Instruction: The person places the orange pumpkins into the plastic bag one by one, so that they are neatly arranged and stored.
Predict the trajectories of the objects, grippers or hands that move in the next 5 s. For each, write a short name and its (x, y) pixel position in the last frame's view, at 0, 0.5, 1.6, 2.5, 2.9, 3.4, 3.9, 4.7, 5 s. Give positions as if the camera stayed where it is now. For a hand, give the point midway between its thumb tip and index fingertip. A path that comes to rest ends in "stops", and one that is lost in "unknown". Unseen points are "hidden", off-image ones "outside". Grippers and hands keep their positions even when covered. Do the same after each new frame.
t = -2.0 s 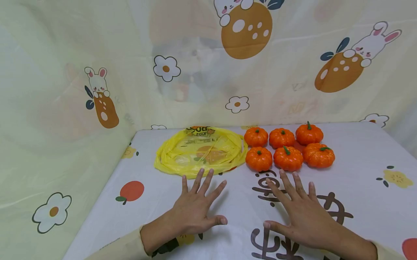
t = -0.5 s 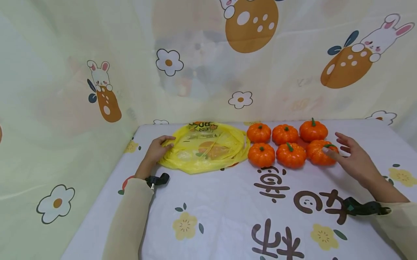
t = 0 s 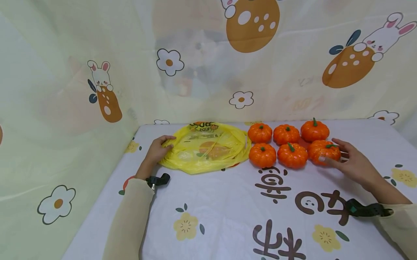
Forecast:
small orange pumpkin: (324, 153) (324, 152) (326, 151) (334, 146) (331, 148) (325, 148) (322, 146) (304, 150) (294, 153)
right hand: (331, 148) (331, 150) (332, 148) (338, 142) (333, 143) (330, 143) (326, 141) (307, 145) (297, 147)

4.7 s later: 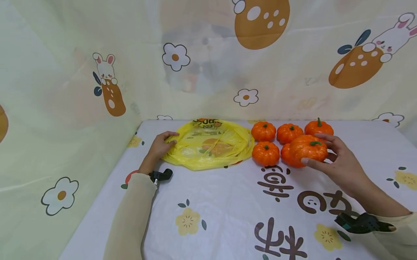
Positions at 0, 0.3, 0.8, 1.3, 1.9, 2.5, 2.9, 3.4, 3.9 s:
small orange pumpkin: (308, 150) (298, 152) (279, 152) (258, 150) (239, 146) (227, 144) (217, 142) (208, 138) (203, 133)
right hand: (312, 145) (302, 147) (284, 147) (263, 146) (245, 143) (232, 140) (224, 139) (214, 135) (209, 131)

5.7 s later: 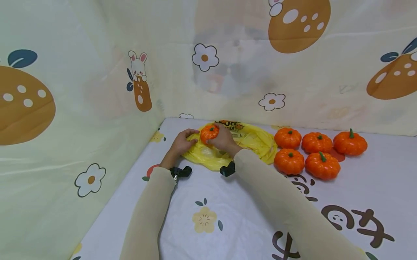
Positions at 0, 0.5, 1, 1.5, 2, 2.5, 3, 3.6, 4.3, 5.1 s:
right hand: (218, 132) (225, 133) (243, 145) (268, 163) (307, 164) (333, 153) (334, 158) (329, 159) stops

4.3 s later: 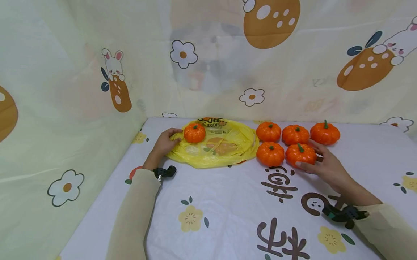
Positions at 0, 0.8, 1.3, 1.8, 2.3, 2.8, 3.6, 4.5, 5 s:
small orange pumpkin: (300, 155) (301, 156) (300, 155) (302, 155) (306, 151) (305, 149) (299, 151) (285, 158) (279, 161)
right hand: (305, 150) (304, 151) (304, 151) (306, 150) (309, 148) (309, 145) (303, 146) (291, 154) (284, 157)

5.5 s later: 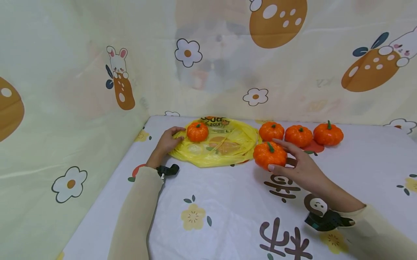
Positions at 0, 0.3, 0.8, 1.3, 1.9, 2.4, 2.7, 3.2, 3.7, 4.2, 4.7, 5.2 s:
small orange pumpkin: (270, 156) (261, 152) (250, 147) (240, 140) (231, 134) (226, 131) (223, 130) (221, 130) (218, 129) stops
right hand: (276, 152) (267, 148) (256, 142) (246, 137) (238, 131) (233, 129) (229, 128) (227, 127) (225, 127) (224, 127) (224, 127) (228, 127)

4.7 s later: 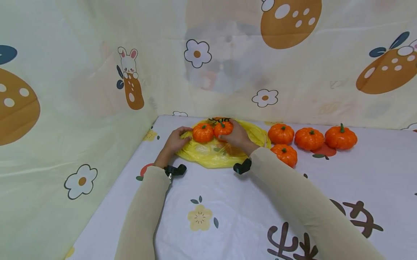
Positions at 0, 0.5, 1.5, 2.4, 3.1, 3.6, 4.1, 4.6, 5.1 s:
right hand: (232, 128) (236, 128) (281, 145) (286, 150) stops

